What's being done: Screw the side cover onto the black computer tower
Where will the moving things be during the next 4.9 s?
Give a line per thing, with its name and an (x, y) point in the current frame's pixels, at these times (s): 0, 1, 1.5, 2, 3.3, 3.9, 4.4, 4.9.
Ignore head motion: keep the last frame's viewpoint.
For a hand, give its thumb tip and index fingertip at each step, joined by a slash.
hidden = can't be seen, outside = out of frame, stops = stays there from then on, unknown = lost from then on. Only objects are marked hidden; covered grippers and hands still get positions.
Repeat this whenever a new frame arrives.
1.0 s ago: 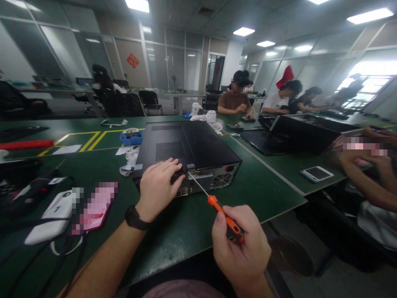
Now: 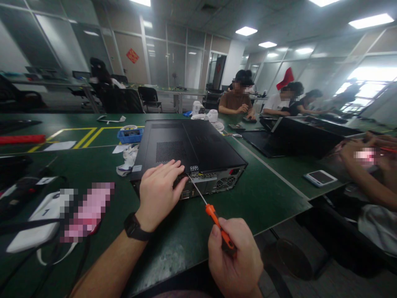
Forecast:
right hand: (217, 226)/(217, 223) (219, 242)/(224, 226) (217, 234)/(217, 225) (217, 239)/(221, 229) stops

